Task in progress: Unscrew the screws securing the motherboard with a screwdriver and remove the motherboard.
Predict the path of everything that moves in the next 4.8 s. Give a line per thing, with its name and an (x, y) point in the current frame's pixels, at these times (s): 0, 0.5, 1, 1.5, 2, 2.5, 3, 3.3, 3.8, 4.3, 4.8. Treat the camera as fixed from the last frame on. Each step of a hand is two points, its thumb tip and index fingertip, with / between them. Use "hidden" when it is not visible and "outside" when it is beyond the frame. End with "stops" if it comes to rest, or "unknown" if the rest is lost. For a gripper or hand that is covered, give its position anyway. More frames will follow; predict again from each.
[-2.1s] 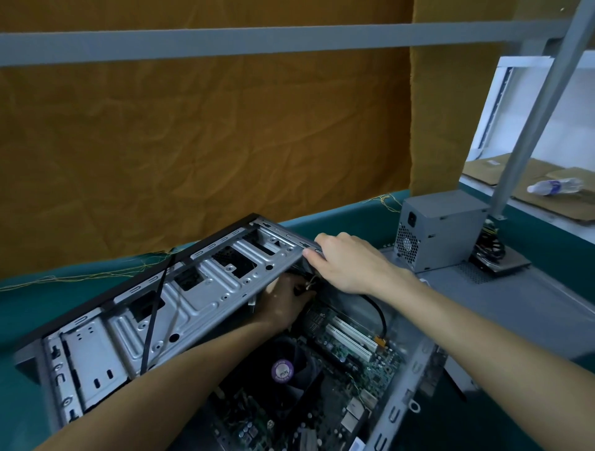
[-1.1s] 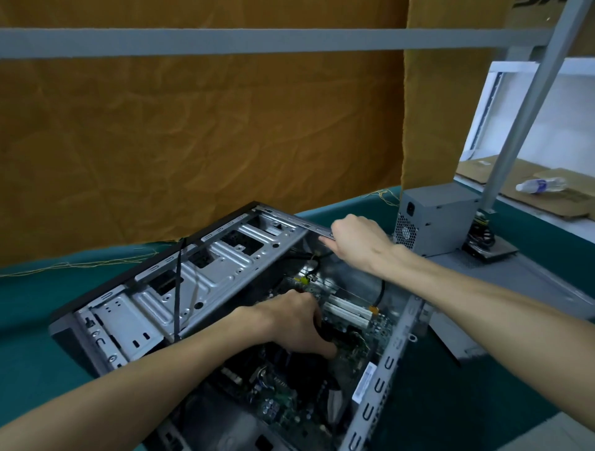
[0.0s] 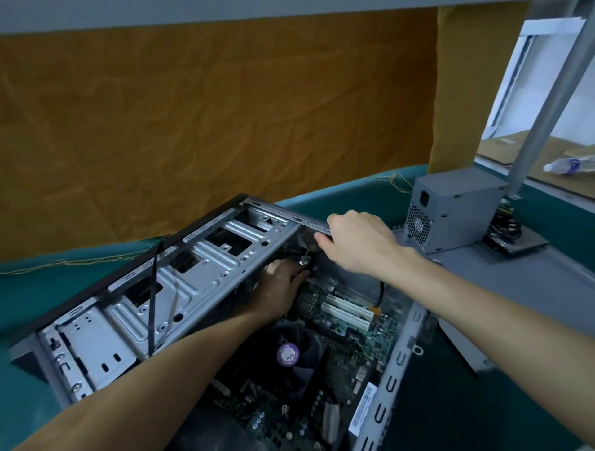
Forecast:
left hand: (307, 270)/(305, 278) (307, 267)/(307, 271) (306, 265)/(307, 272) (310, 267)/(310, 275) (311, 271)/(310, 277) (309, 268)/(308, 276) (310, 269)/(310, 274) (312, 270)/(309, 279) (310, 269)/(307, 281) (315, 271)/(312, 278) (323, 278)/(313, 297)
right hand: (316, 229)/(340, 238) (316, 230)/(341, 237) (316, 230)/(339, 236) (316, 230)/(338, 235) (316, 230)/(338, 234) (316, 230)/(338, 234) (316, 230)/(338, 234) (317, 230)/(339, 234) (317, 230)/(339, 234) (317, 231)/(339, 235) (318, 210)/(328, 216)

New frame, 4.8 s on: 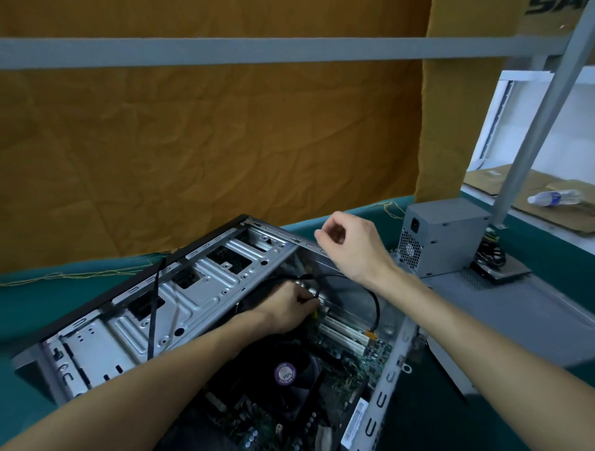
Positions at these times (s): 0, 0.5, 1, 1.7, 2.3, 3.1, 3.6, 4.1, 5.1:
open desktop computer case: (228, 353) (228, 353) (228, 353) (232, 346) (251, 351) (264, 355) (261, 358) (258, 342) (258, 342)
green motherboard with CPU fan: (296, 381) (296, 381) (296, 381) (296, 381) (296, 381) (285, 372) (282, 380) (279, 381) (288, 370)
black cable with yellow connector: (302, 282) (314, 275) (307, 252) (279, 235) stops
black cable with orange connector: (358, 284) (358, 284) (358, 284) (358, 284) (358, 284) (358, 284) (358, 284) (273, 263) (290, 254)
left hand: (318, 299)/(308, 317) (319, 296)/(329, 287) (313, 283)/(321, 298) (264, 285)/(295, 231) (260, 279)/(282, 249) (291, 391)/(320, 330) (291, 400)/(328, 334) (317, 380)/(314, 333) (318, 324)/(332, 313)
right hand: (316, 233)/(325, 239) (332, 266)/(330, 269) (317, 243)/(317, 247) (307, 263)/(328, 236) (298, 251)/(310, 235) (382, 288)/(374, 244) (363, 273)/(364, 242) (351, 293)/(342, 295) (347, 300)/(346, 302)

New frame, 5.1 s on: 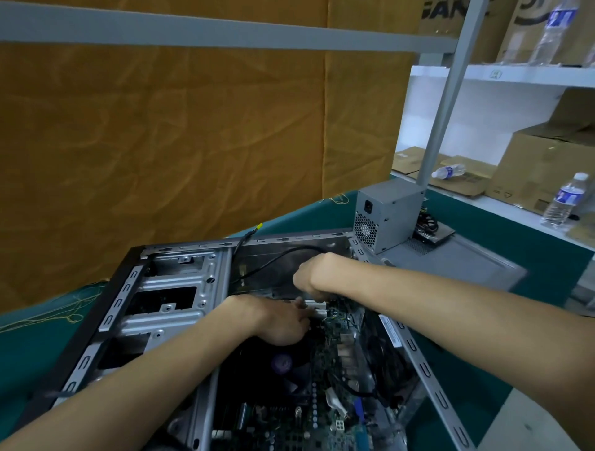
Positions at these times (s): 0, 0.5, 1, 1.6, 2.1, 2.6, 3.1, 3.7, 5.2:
left hand: (309, 317)/(316, 303) (305, 323)/(315, 308) (301, 322)/(314, 309) (301, 323)/(314, 308) (300, 323)/(314, 308) (301, 324)/(313, 309) (301, 324)/(313, 309) (301, 324)/(314, 309) (287, 289)/(280, 288)
right hand: (326, 288)/(325, 289) (327, 280)/(326, 285) (328, 280)/(327, 281) (332, 283)/(325, 284) (324, 283)/(319, 282) (327, 284)/(320, 281) (320, 286)/(316, 283) (320, 284)/(317, 282) (325, 275)/(315, 268)

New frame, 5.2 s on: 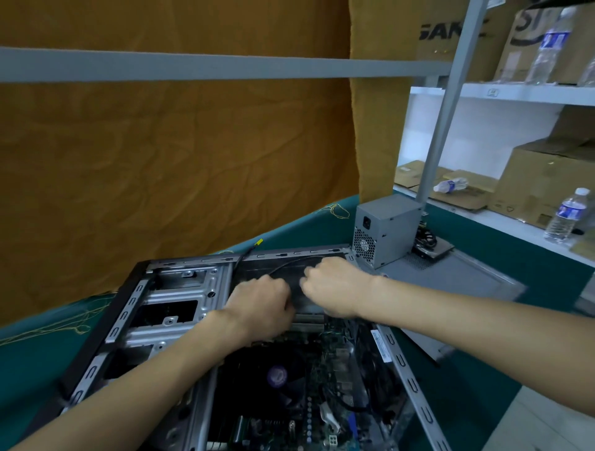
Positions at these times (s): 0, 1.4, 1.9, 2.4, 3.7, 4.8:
green motherboard with CPU fan: (282, 384) (282, 384) (291, 394) stops
black cable with orange connector: (288, 263) (284, 250) (272, 262) stops
left hand: (285, 303)/(279, 302) (299, 311)/(299, 309) (306, 399)/(296, 351) (290, 420)/(291, 360) (290, 419)/(290, 355) (291, 416)/(289, 354)
right hand: (322, 289)/(312, 282) (302, 254)/(313, 252) (309, 327)/(327, 328) (322, 341)/(332, 337) (334, 348)/(332, 340) (330, 339)/(331, 338)

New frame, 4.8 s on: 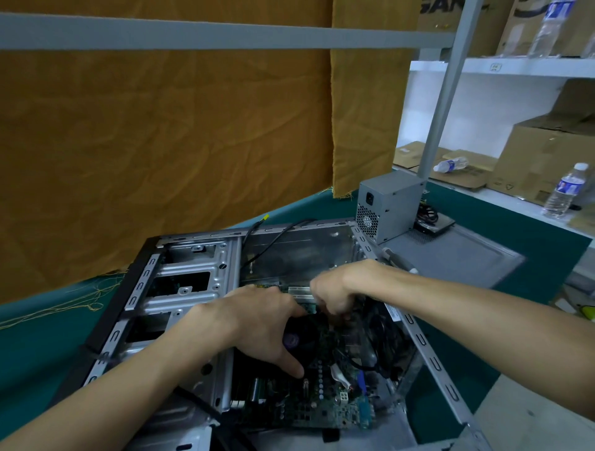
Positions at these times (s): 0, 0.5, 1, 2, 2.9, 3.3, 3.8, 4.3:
green motherboard with CPU fan: (299, 358) (299, 357) (300, 356) (305, 360) (296, 347) stops
left hand: (304, 374)/(299, 321) (305, 373)/(303, 318) (306, 376)/(300, 320) (305, 373)/(296, 328) (359, 371)/(351, 357) (356, 361)/(341, 354) (345, 358)/(336, 357) (316, 357)/(316, 306)
right hand: (337, 308)/(338, 306) (337, 306)/(336, 305) (340, 269)/(332, 270) (346, 331)/(348, 335) (342, 249)/(339, 248) (336, 243)/(336, 232) (335, 250)/(337, 243) (318, 327)/(333, 326)

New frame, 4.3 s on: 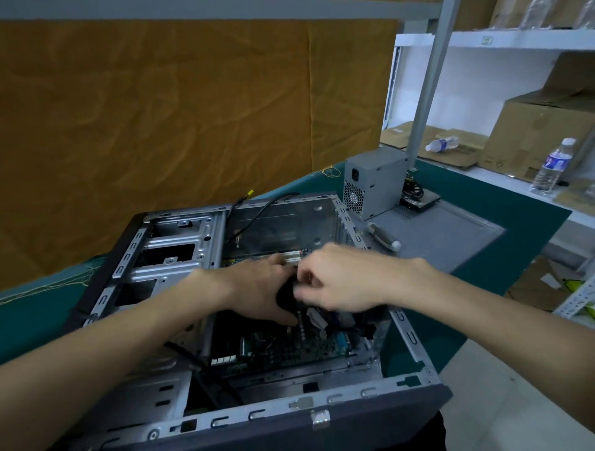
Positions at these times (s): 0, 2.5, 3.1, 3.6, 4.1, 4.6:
left hand: (297, 321)/(299, 276) (290, 324)/(287, 277) (289, 323)/(287, 282) (289, 326)/(280, 286) (289, 326)/(279, 285) (255, 247)/(252, 231)
right hand: (296, 290)/(311, 290) (327, 328)/(328, 305) (326, 286)/(323, 280) (320, 293)/(332, 278) (290, 233)/(308, 235) (289, 204)/(297, 190)

